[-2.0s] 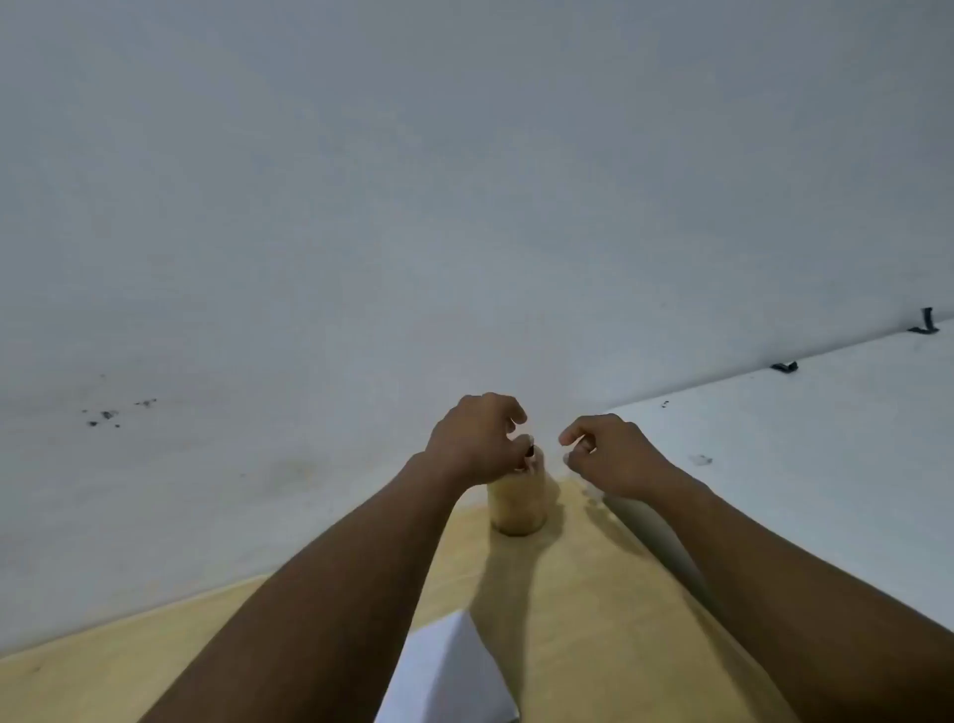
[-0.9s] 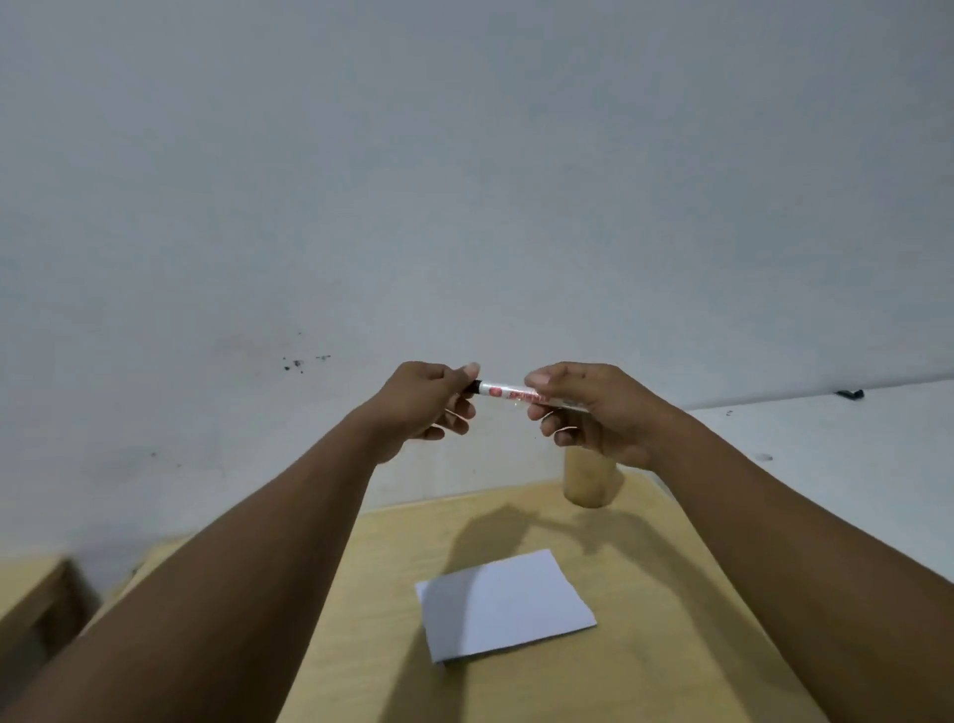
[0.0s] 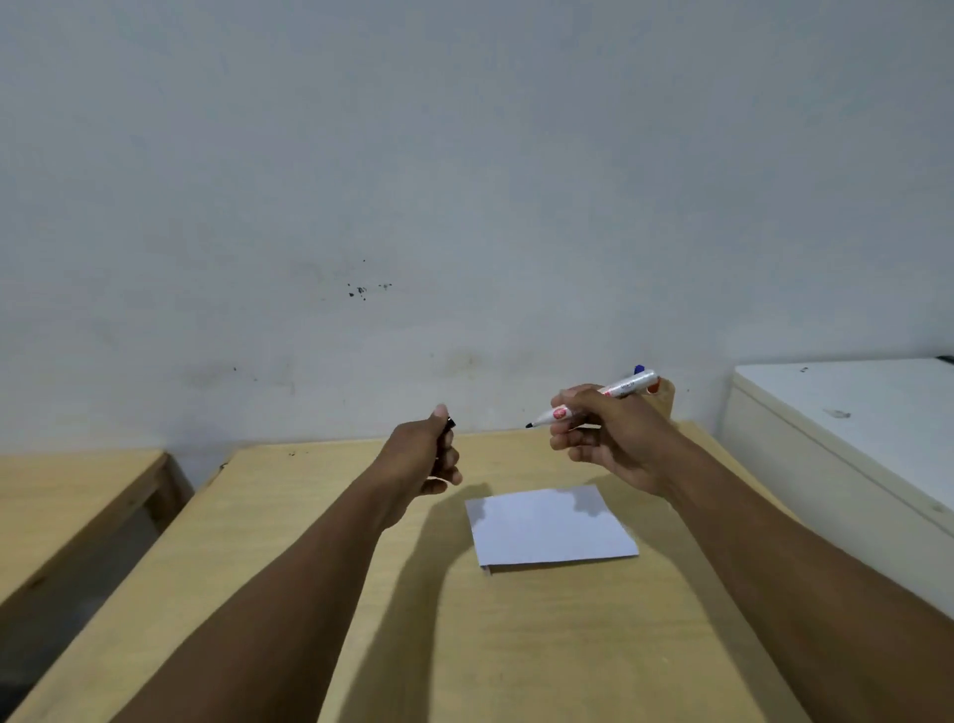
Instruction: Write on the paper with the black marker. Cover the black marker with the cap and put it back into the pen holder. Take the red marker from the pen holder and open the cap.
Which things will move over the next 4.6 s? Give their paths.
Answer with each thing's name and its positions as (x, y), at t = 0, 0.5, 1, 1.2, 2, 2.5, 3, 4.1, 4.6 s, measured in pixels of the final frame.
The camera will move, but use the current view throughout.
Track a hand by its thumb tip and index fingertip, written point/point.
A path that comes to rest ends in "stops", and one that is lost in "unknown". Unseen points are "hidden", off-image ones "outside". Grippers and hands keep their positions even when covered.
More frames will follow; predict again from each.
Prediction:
black marker with white barrel: (593, 400) (513, 461) (503, 477) (504, 476) (549, 417) (614, 367) (636, 371) (674, 382) (664, 381)
black marker cap: (447, 428) (429, 451) (413, 471) (407, 478) (450, 433) (540, 383) (581, 377) (696, 363) (673, 373)
red marker with white barrel: (649, 392) (649, 392) (649, 392) (649, 392) (649, 392) hidden hidden hidden (652, 341)
red marker cap: (654, 386) (654, 386) (654, 386) (654, 386) (654, 386) (654, 386) (654, 386) (654, 386) (639, 299)
left hand: (444, 407)/(445, 447) (441, 454)/(433, 481) (436, 462)/(430, 485) (438, 462)/(431, 484) (451, 438)/(448, 449) (540, 394)/(535, 394) (580, 376)/(573, 386) (655, 386)/(657, 379) (644, 298)/(637, 304)
right hand: (560, 402)/(554, 407) (480, 479)/(487, 485) (467, 495)/(481, 503) (466, 496)/(480, 502) (503, 409)/(509, 420) (579, 363)/(574, 374) (602, 355)/(602, 373) (672, 371)/(669, 370) (657, 323)/(655, 323)

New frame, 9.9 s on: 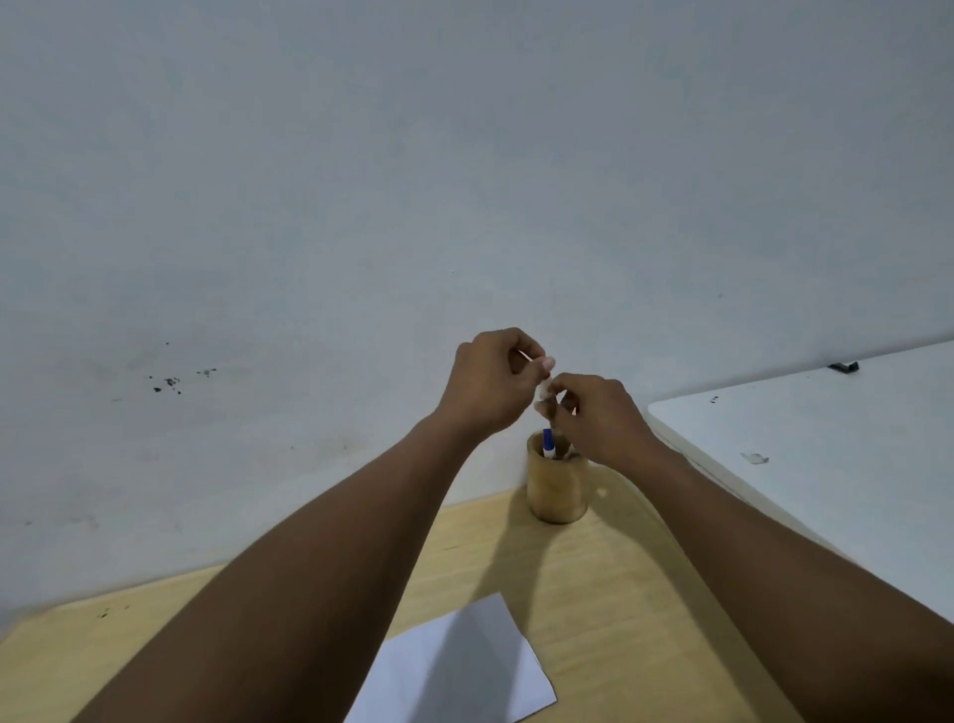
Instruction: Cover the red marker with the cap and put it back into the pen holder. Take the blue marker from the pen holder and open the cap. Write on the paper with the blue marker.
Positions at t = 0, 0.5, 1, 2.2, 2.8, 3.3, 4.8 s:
red marker with white barrel: (550, 400) (566, 446) hidden (567, 452) stops
red marker cap: (523, 395) (571, 426) hidden (570, 434) stops
blue marker with white barrel: (549, 453) (551, 450) (494, 400) (418, 527) (423, 567) (412, 603) (417, 608)
blue marker cap: (547, 438) (546, 434) (456, 382) (242, 672) (246, 695) (241, 701) (241, 701)
left hand: (546, 356)/(540, 357) (541, 441)/(551, 434) (449, 369)/(444, 383) (251, 642)/(209, 679) (285, 658)/(274, 655) outside outside/(338, 722)
right hand: (539, 399)/(545, 399) (560, 437)/(560, 436) (485, 409)/(485, 405) (380, 526)/(364, 533) (372, 584)/(370, 584) (362, 621)/(356, 625) (367, 639)/(375, 645)

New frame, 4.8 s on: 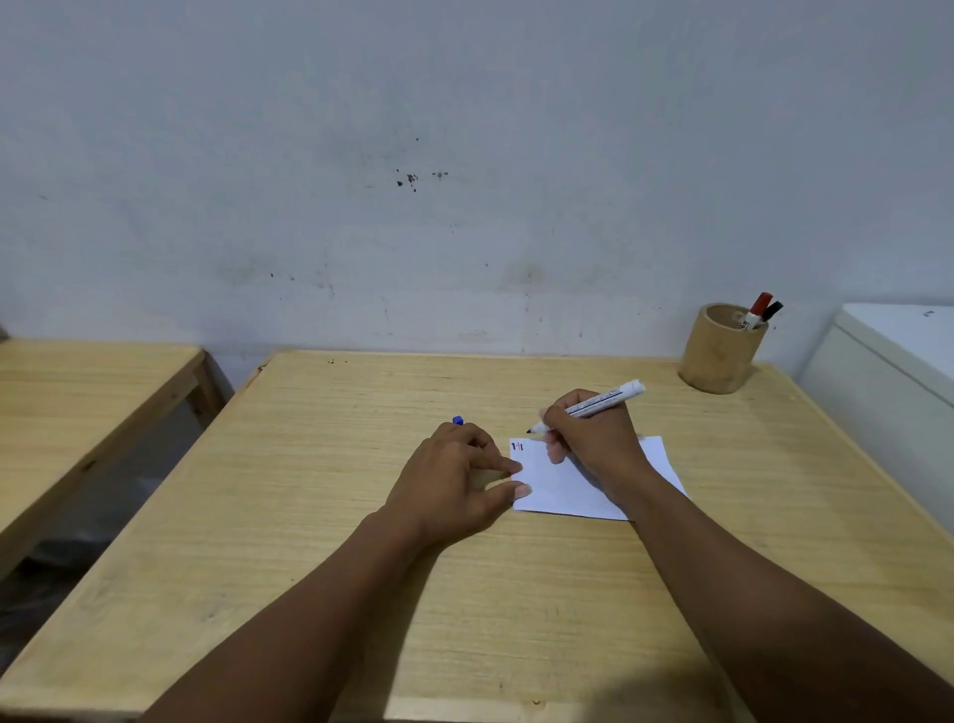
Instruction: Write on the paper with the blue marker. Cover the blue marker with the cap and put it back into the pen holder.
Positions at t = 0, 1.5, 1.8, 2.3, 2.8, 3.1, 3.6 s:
blue marker with white barrel: (587, 407) (638, 324) (648, 323) (652, 301) (736, 256) (734, 282) (723, 319)
blue marker cap: (458, 422) (572, 315) (586, 309) (638, 255) (739, 203) (745, 240) (726, 301)
left hand: (526, 485)/(519, 463) (558, 312)/(563, 315) (570, 305)/(576, 305) (626, 238)/(634, 244) (731, 187)/(736, 185) (744, 225)/(741, 222) (721, 276)/(719, 283)
right hand: (545, 417)/(550, 423) (608, 309)/(602, 322) (616, 305)/(613, 319) (648, 311)/(652, 307) (712, 243)/(716, 249) (720, 269)/(724, 275) (715, 307)/(716, 303)

